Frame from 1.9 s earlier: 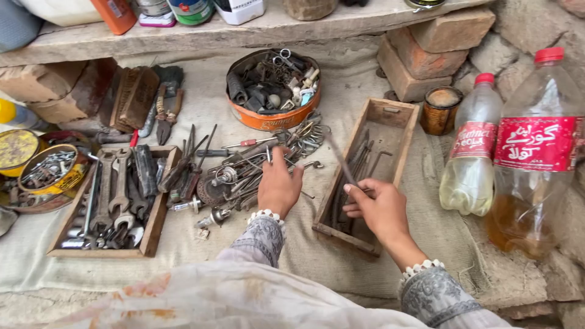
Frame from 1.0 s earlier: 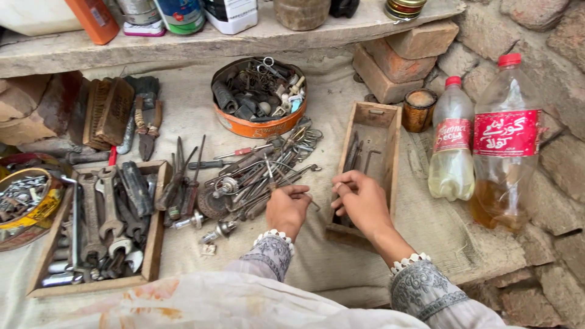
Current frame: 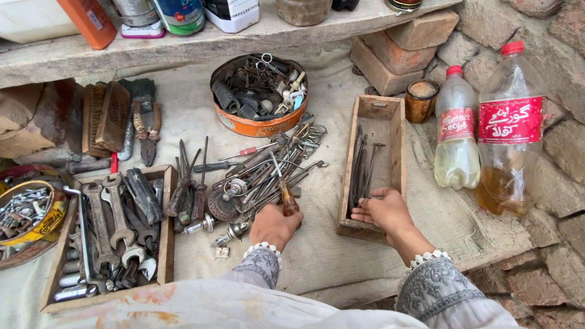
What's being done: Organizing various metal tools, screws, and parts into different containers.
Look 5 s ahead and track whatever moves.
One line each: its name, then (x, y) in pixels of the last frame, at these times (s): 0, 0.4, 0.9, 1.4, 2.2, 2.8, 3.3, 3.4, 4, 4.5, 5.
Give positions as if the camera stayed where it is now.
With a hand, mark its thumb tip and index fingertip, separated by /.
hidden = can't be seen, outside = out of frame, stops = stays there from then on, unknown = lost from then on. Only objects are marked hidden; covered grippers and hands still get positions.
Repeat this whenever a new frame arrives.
amber-handled screwdriver: (285, 190) (237, 163) (198, 170) (198, 176) stops
bunch of rusty metal rods: hidden (282, 192) (291, 187) (289, 187) (359, 161) (374, 176) hidden hidden hidden hidden hidden
thin rod with hooked end: (303, 173) (303, 173) (303, 173) (303, 173) (303, 173) (303, 173) (303, 175) (301, 173) (400, 143) (394, 162) (389, 183)
left hand: (302, 216)/(291, 220) (256, 180)/(251, 187) (201, 183)/(178, 166) (269, 182)/(271, 181) (352, 186)/(349, 179) (268, 209)/(269, 198) (275, 201)/(263, 198) (276, 193)/(270, 197) (273, 190)/(262, 173) (260, 186)/(251, 175) (245, 183)/(238, 174)
right hand: (364, 198)/(369, 194) (335, 172)/(334, 163) (284, 192)/(289, 202) (296, 188)/(297, 197) (356, 164)/(356, 173) (371, 176)/(379, 171) (325, 169)/(323, 165) (309, 173)/(310, 175) (388, 164)/(381, 165) (361, 165)/(379, 149) (331, 171)/(333, 158)

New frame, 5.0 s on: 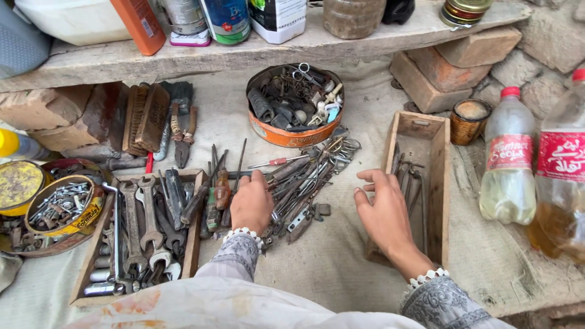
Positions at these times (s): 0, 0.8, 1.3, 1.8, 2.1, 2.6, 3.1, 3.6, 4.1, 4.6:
bent silver wire: (292, 174) (278, 172) (428, 176) (464, 170) (428, 175) (403, 175) (396, 180) (404, 179) (412, 219) (412, 219)
halogen headlight bulb: (258, 199) (258, 199) (258, 199) (258, 199) (258, 199) (266, 199) (274, 199) (373, 173) (394, 154) (401, 144)
left hand: (266, 193)/(260, 183) (257, 199)/(259, 196) (378, 197)/(382, 190) (362, 216)/(367, 212) (296, 224)/(296, 218) (266, 222)/(258, 190) (281, 210)/(271, 210) (379, 184)/(363, 185) (403, 158)/(389, 162) (407, 146)/(395, 153)
right hand: (359, 191)/(362, 176) (367, 209)/(361, 201) (387, 171)/(370, 177) (430, 187)/(456, 178) (401, 200)/(433, 190) (397, 240)/(410, 193) (399, 240)/(388, 206) (400, 187)/(418, 164) (405, 177)/(400, 161) (411, 155)/(410, 143)

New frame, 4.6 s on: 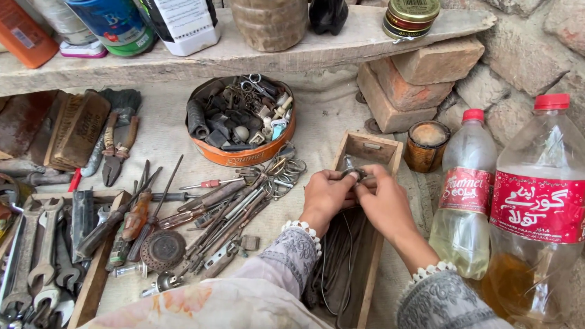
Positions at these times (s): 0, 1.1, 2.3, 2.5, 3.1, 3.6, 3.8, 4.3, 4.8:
halogen headlight bulb: (351, 171) (368, 156) (357, 163) stops
thick rusty metal rod: hidden hidden hidden hidden hidden (271, 211) (283, 225) (351, 218) (336, 222)
left hand: (355, 175)/(346, 179) (324, 157)/(341, 166) (196, 280)/(195, 257) (204, 263)/(204, 241) (207, 236)/(193, 237) (235, 220)/(245, 215) (231, 214)/(247, 224) (229, 247)/(219, 226) (233, 240)/(220, 227)
right hand: (359, 185)/(361, 170) (362, 169)/(367, 162) (220, 221)/(227, 238) (225, 227)/(229, 237) (314, 233)/(315, 242) (327, 223)/(363, 172) (322, 236)/(327, 224) (345, 237)/(345, 242) (309, 263)/(323, 252)

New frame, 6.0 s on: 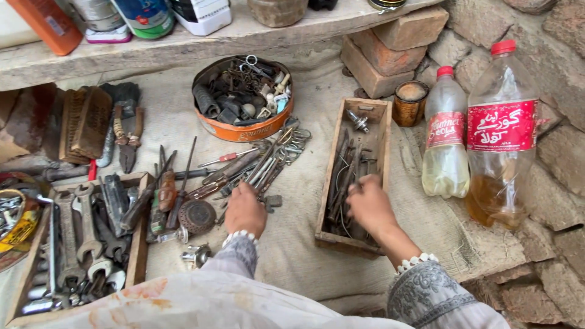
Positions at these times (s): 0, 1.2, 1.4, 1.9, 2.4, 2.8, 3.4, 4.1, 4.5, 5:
bunch of short metal rods: hidden (273, 203) (282, 209) (355, 167) (360, 175) hidden hidden hidden hidden hidden
pair of slim metal bits: hidden hidden hidden hidden hidden (262, 164) (315, 188) (349, 178) hidden hidden
left hand: (265, 204)/(252, 191) (262, 205)/(268, 204) (263, 207)/(272, 210) (258, 200)/(248, 192) (258, 196)/(252, 184) (279, 184)/(279, 182) (301, 181)/(310, 185) (232, 212)/(228, 202) (242, 208)/(238, 207) (262, 193)/(260, 198)
right hand: (351, 187)/(354, 187) (280, 213)/(279, 183) (291, 215)/(304, 210) (351, 185)/(350, 201) (342, 196)/(362, 191) (306, 170)/(308, 178) (310, 180)/(304, 185) (336, 200)/(351, 188) (305, 199)/(309, 192) (273, 189)/(275, 195)

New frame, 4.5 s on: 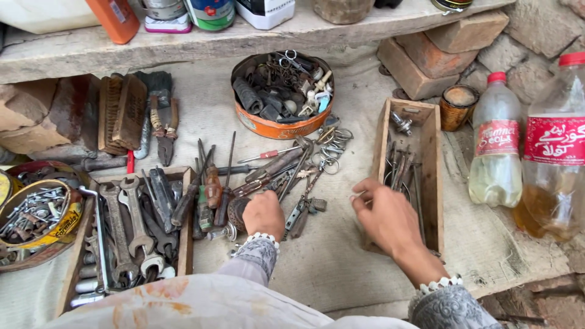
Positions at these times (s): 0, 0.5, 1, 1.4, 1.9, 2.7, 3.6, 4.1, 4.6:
long thin metal spoke: hidden (294, 155) (346, 163) (418, 115) (398, 171) hidden hidden hidden hidden
flat metal strip with holes: (294, 215) (294, 215) (294, 215) (294, 215) (294, 215) (294, 215) hidden hidden (269, 197)
left hand: (273, 205)/(269, 203) (302, 191)/(299, 196) (342, 208)/(340, 208) (326, 208)/(323, 208) (279, 210)/(267, 196) (271, 203)/(263, 200) (296, 216)/(287, 217) (281, 195)/(276, 201) (274, 196)/(266, 194)
right hand: (355, 200)/(355, 192) (320, 188)/(318, 194) (342, 172)/(330, 182) (392, 151)/(378, 157) (384, 210)/(390, 187) (307, 189)/(298, 179) (326, 202)/(320, 190) (322, 201)/(320, 191) (320, 178)/(320, 182)

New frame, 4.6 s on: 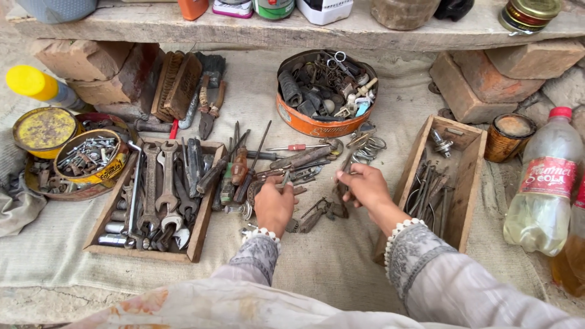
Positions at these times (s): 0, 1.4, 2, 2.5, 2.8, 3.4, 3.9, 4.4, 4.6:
flat metal strip with holes: (284, 180) (299, 195) (296, 194) (297, 194) hidden hidden hidden hidden hidden
bunch of dark keys: (324, 210) (324, 210) (325, 210) (327, 216) (323, 199) (318, 193) (322, 192) (328, 192) (330, 192)
key on a metal ring: (349, 164) (357, 193) (349, 187) (346, 190) (342, 196) (351, 187) (343, 187) (348, 180) (348, 180)
left hand: (290, 183)/(283, 181) (324, 220)/(313, 202) (322, 222)/(302, 204) (325, 225)/(306, 222) (328, 206)/(308, 207) (315, 187)/(317, 185) (318, 196)/(318, 192) (324, 201)/(323, 188) (324, 188)/(327, 183)
right hand: (338, 176)/(337, 180) (384, 202)/(380, 190) (343, 210)/(343, 207) (345, 216)/(356, 197) (340, 212)/(354, 203) (349, 183)/(351, 188) (340, 199)/(343, 194) (339, 196)/(345, 185) (340, 194)/(346, 184)

